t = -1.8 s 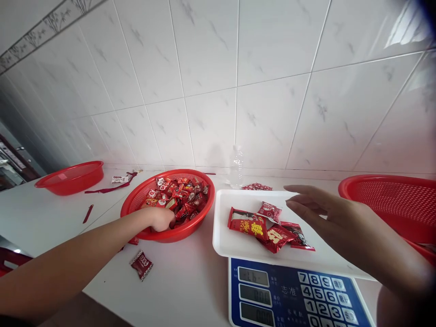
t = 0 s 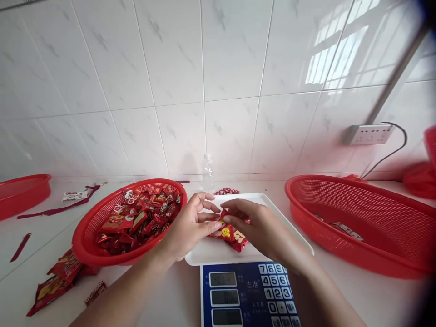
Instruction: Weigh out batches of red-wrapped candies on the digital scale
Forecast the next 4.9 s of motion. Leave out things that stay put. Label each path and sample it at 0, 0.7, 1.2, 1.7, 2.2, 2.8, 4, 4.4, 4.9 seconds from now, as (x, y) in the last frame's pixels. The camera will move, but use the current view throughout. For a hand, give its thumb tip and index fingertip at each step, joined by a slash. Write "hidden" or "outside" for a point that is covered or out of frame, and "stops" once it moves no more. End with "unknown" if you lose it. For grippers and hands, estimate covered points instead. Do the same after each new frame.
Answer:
long red snack packet with yellow lettering: (230, 234) (217, 228) (213, 228) (216, 229) (217, 228) (218, 232) (218, 226) (219, 225) (217, 220)
dark red candy packet with black panel: hidden hidden hidden hidden (261, 233) (269, 239) hidden hidden (250, 226)
small red candy packet with cream lettering: (239, 239) (236, 240) (237, 237) (239, 234) (254, 238) (249, 241) (240, 247) (242, 247) (244, 246)
small red and yellow candy: (222, 217) hidden hidden hidden (231, 229) (231, 229) (229, 233) stops
left hand: (224, 221)/(215, 202) (181, 187)/(181, 181) (165, 185)/(169, 180) (179, 191)/(184, 189) (218, 248)/(226, 229) (213, 237)/(224, 238) (208, 226)/(225, 229) (214, 228)/(230, 223) (218, 235)/(237, 239)
right hand: (226, 215)/(219, 214) (225, 219)/(221, 202) (222, 240)/(217, 218) (237, 243)/(232, 220) (251, 236)/(244, 220) (267, 245)/(256, 228) (238, 235)/(232, 219) (238, 233)/(236, 215) (242, 227)/(236, 211)

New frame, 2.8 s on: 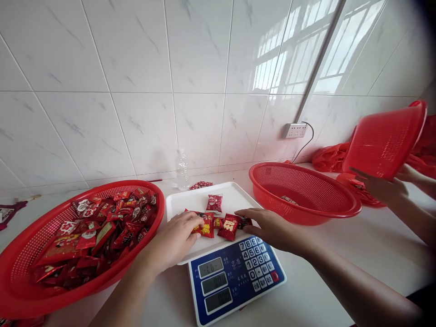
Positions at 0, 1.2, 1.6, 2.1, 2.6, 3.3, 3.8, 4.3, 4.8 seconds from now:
long red snack packet with yellow lettering: (205, 225) (203, 219) (204, 218) (202, 214) (202, 217) (198, 221) (194, 227) (197, 227) (200, 225)
small red and white candy packet: (215, 203) (214, 202) (217, 201) (214, 201) (213, 202) (216, 199) (207, 213) stops
dark red candy packet with black panel: (244, 221) hidden hidden (228, 213) (228, 219) hidden hidden (235, 208) hidden
small red candy packet with cream lettering: (230, 226) (224, 234) (225, 233) (227, 232) (226, 226) (224, 220) (222, 216) (225, 215) hidden
left hand: (198, 232)/(209, 230) (191, 222)/(208, 221) (198, 223)/(212, 214) (203, 229)/(221, 227) (209, 239)/(213, 230) (187, 211)/(193, 193) (193, 209)/(197, 194) (193, 209)/(197, 197) (197, 210)/(202, 201)
right hand: (245, 226)/(233, 213) (221, 224)/(213, 210) (220, 221)/(215, 205) (223, 216)/(214, 202) (228, 234)/(214, 204) (198, 235)/(192, 212) (210, 195)/(211, 203) (253, 192)/(252, 185) (213, 219)/(209, 208)

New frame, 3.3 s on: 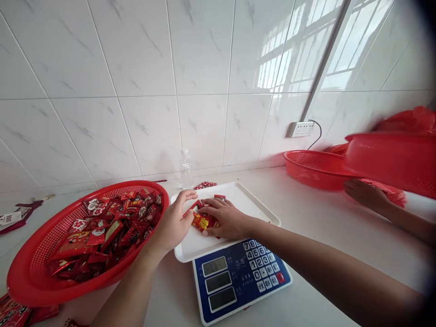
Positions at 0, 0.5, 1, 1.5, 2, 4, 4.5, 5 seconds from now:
small red and white candy packet: (219, 198) (210, 212) (209, 212) (209, 210) (207, 208) hidden hidden hidden
left hand: (190, 210)/(197, 193) (196, 208)/(200, 193) (197, 208)/(201, 196) (200, 209)/(205, 200) (200, 208)/(205, 200) (198, 213)/(206, 206) (139, 242)/(148, 223) (129, 224)/(133, 213)
right hand: (201, 234)/(196, 212) (213, 195)/(214, 202) (257, 192)/(256, 185) (217, 219)/(212, 207) (253, 186)/(252, 190) (232, 217)/(232, 202) (238, 236)/(230, 228) unknown

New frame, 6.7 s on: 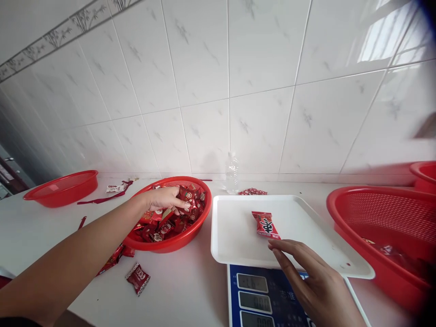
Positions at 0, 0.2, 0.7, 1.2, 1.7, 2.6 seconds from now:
red candy packet with large black character: (266, 224) (266, 224) (266, 224) (266, 224) (293, 221) (277, 227)
small dark red candy packet: hidden (226, 208) (248, 228) (267, 236) (281, 244) (272, 244)
long maroon candy packet: (185, 196) (210, 203) (234, 205) hidden hidden (253, 220)
left hand: (193, 209)/(191, 208) (218, 213)/(217, 210) (243, 214)/(239, 205) (282, 238)/(267, 210) (302, 244)/(291, 214) (180, 227)/(183, 227)
right hand: (278, 253)/(268, 245) (281, 248)/(270, 243) (293, 240)/(282, 235) (289, 239)/(290, 222) (295, 239)/(285, 236) (308, 246)/(314, 214)

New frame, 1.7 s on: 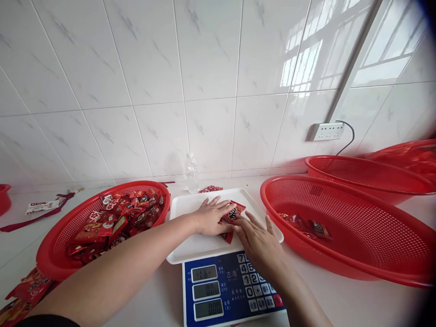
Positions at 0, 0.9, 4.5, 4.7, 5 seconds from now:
left hand: (241, 230)/(237, 205) (134, 239)/(138, 238) (128, 215)/(130, 208) (128, 218)/(127, 213) (131, 213)/(127, 211)
right hand: (237, 226)/(231, 225) (240, 230)/(244, 203) unknown

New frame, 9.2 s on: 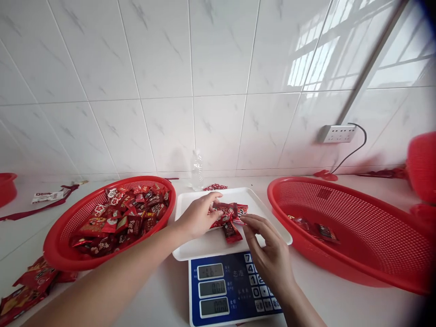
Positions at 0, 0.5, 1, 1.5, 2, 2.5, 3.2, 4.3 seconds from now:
left hand: (220, 211)/(223, 197) (169, 217)/(170, 211) (158, 244)/(163, 237) (164, 253)/(169, 243) (163, 248)/(170, 239) (166, 250)/(173, 240) (168, 255)/(175, 245) (170, 254)/(177, 249)
right hand: (246, 225)/(239, 221) (235, 231)/(227, 226) (224, 224)/(219, 213) (217, 227)/(215, 207) (197, 224)/(204, 205) (202, 226)/(199, 207) (232, 208)/(229, 198) (225, 227)/(218, 222)

